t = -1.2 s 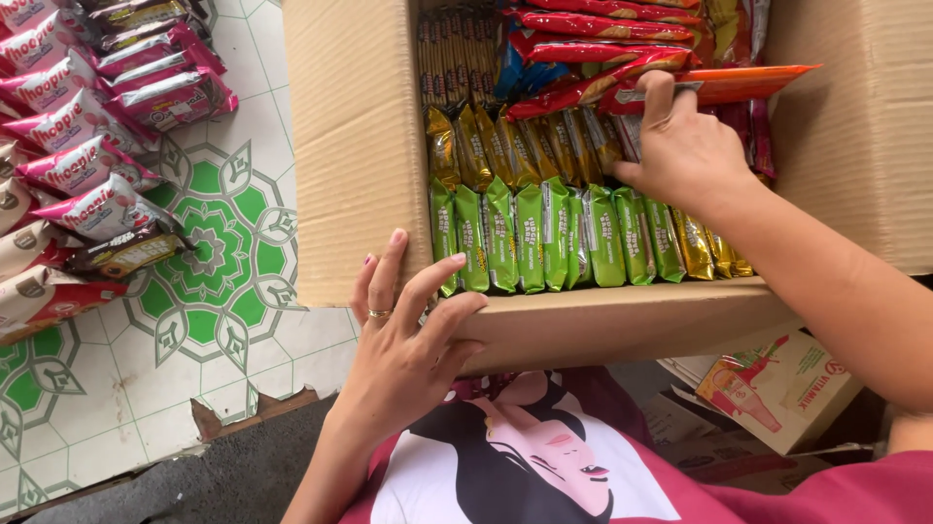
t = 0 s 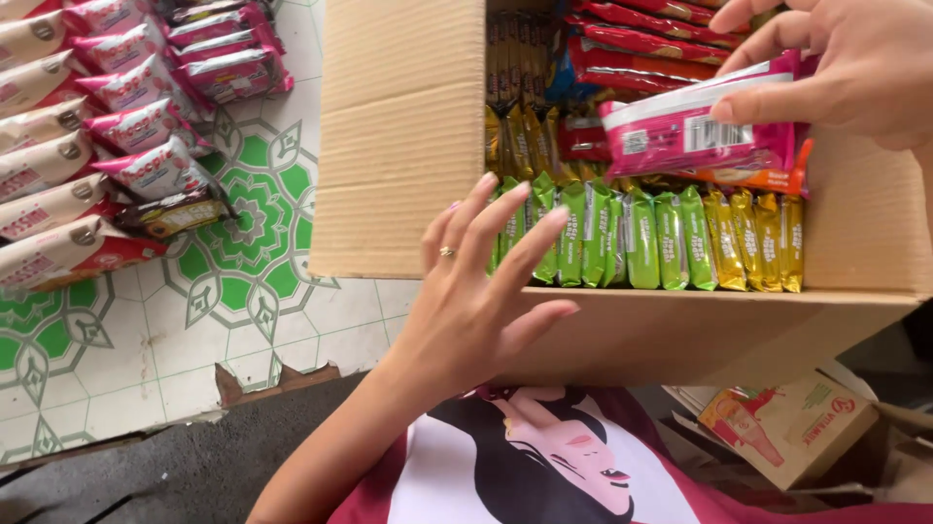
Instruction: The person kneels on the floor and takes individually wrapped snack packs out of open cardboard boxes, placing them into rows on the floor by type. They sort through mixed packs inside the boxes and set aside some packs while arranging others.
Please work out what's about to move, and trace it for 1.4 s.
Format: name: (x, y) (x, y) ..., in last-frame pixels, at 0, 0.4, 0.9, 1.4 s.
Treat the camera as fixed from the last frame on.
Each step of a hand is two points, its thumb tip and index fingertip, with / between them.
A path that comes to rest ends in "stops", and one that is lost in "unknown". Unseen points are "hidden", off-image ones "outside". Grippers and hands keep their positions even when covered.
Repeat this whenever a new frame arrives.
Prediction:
pink Overload snack packs: (703, 124) (542, 218) (308, 226) (209, 187)
left hand: (569, 308)/(559, 219) (530, 263)/(495, 206) (323, 253)/(304, 219) (244, 218)/(206, 189)
right hand: (721, 120)/(726, 58) (547, 180)/(517, 134) (336, 206)/(318, 180) (247, 195)/(236, 163)

